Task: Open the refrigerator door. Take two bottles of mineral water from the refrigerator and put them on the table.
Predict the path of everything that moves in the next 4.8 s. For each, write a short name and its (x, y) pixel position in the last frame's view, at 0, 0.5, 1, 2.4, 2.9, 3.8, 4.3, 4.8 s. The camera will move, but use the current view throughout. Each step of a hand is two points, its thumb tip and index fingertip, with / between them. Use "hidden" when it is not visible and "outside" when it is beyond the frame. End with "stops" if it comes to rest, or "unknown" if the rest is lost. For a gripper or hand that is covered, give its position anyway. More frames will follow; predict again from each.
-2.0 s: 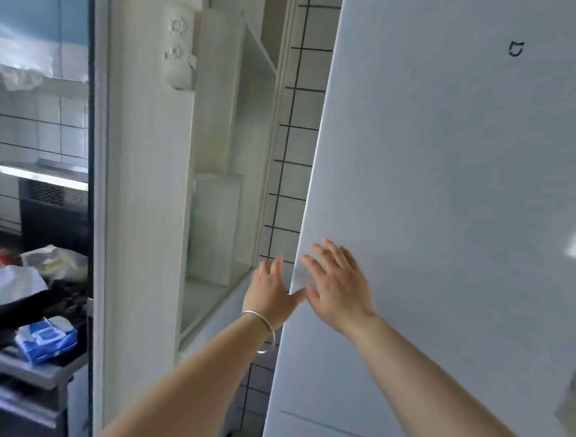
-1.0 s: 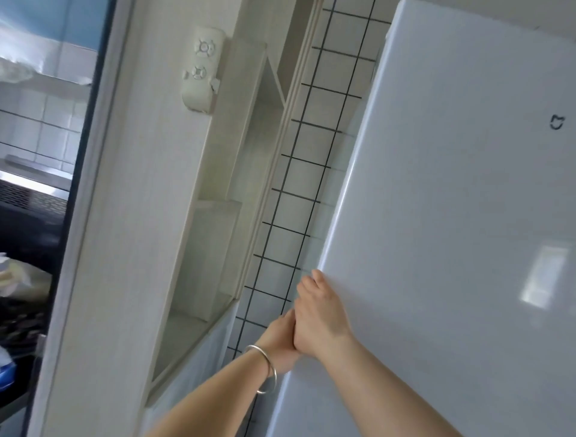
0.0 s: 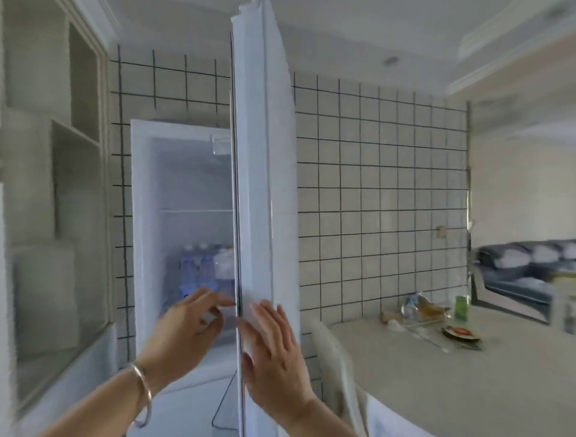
white refrigerator door: (268, 243) (355, 246) (369, 247) (394, 264) stops
blue-capped mineral water bottle: hidden (187, 278) (187, 278) (187, 278) (187, 278) (185, 275) (193, 302) (257, 332)
blue-capped mineral water bottle: hidden (205, 274) (205, 274) (205, 274) (205, 274) (207, 273) (224, 302) (299, 339)
left hand: (220, 313)/(236, 310) (395, 318)/(400, 290) (425, 292)/(436, 264) (219, 289)/(216, 275) (191, 287)/(182, 278) (197, 277)/(185, 274) (204, 308)/(194, 298) (271, 343)/(257, 322)
right hand: (245, 344)/(239, 314) (410, 301)/(444, 268) (438, 280)/(473, 258) (243, 294)/(248, 283) (206, 288)/(214, 276) (196, 282)/(206, 270) (210, 307)/(227, 297) (277, 344)/(304, 329)

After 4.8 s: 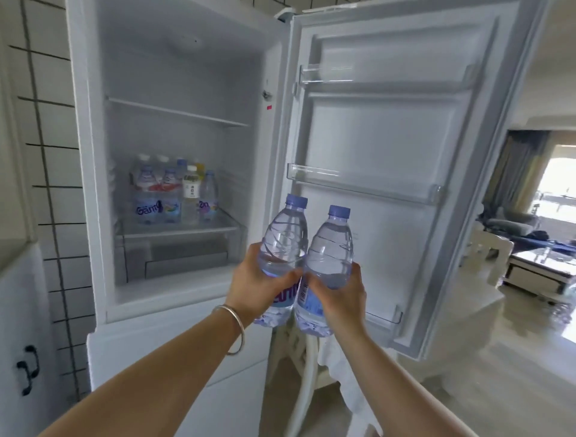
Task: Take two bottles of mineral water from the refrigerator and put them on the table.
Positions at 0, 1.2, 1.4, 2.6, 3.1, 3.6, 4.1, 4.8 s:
blue-capped mineral water bottle: (281, 259) (561, 272) (524, 255) (349, 232) (311, 244) (306, 250) stops
blue-capped mineral water bottle: (326, 268) outside (562, 262) (366, 230) (325, 243) (315, 249) stops
left hand: (301, 271)/(279, 249) outside/(547, 265) (548, 259)/(514, 251) (358, 231)/(346, 232) (319, 245)/(309, 243) (313, 250)/(306, 247) (310, 257)/(308, 251) (373, 235)/(372, 229)
right hand: (304, 272)/(332, 259) outside (546, 259)/(564, 256) (363, 233)/(366, 232) (322, 248)/(326, 243) (312, 253)/(315, 247) (315, 254)/(316, 248) (382, 237)/(378, 229)

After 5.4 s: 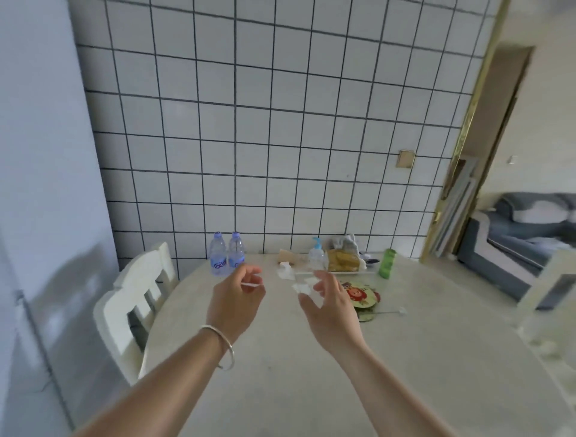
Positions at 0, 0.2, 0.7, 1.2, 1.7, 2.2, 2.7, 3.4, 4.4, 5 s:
left hand: (259, 287)/(263, 275) (246, 345)/(247, 325) outside unknown
right hand: (301, 290)/(312, 267) (287, 354)/(307, 324) outside unknown

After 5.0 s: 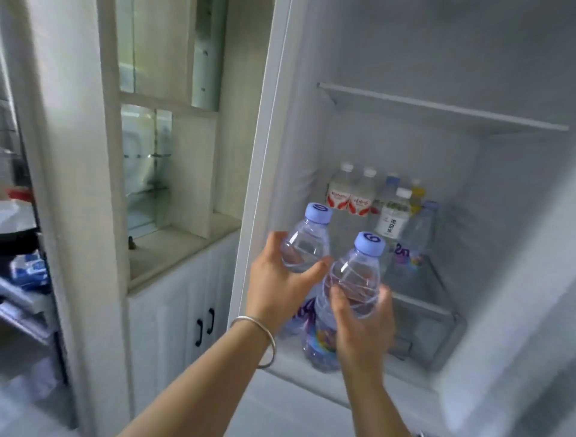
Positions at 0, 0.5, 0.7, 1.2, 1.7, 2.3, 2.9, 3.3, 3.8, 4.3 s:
blue-capped mineral water bottle: (301, 266) outside hidden hidden hidden hidden outside outside outside outside
blue-capped mineral water bottle: (347, 299) outside hidden hidden hidden hidden outside outside outside outside
left hand: (330, 261)/(303, 247) outside unknown
right hand: (337, 294)/(356, 278) outside unknown

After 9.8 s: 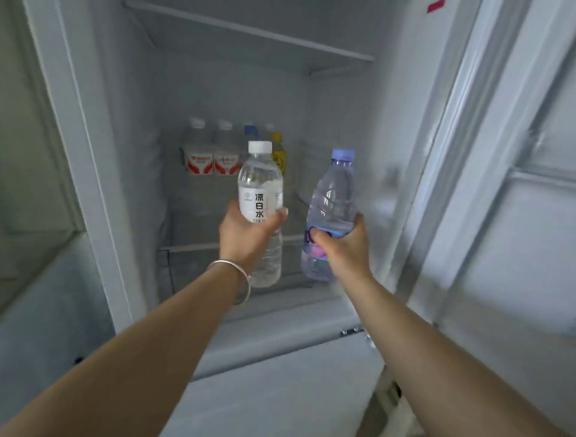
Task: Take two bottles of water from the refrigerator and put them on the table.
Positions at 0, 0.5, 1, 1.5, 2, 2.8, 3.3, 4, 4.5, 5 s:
white-capped water bottle with white label: (260, 213) (560, 397) hidden outside outside (559, 260) (441, 254) (411, 257) (413, 258) (456, 251)
blue-capped mineral water bottle: (329, 216) outside hidden hidden outside outside (479, 250) (433, 256) (430, 257) (468, 251)
left hand: (285, 209)/(263, 201) outside/(536, 349) unknown
right hand: (311, 229)/(333, 214) outside unknown

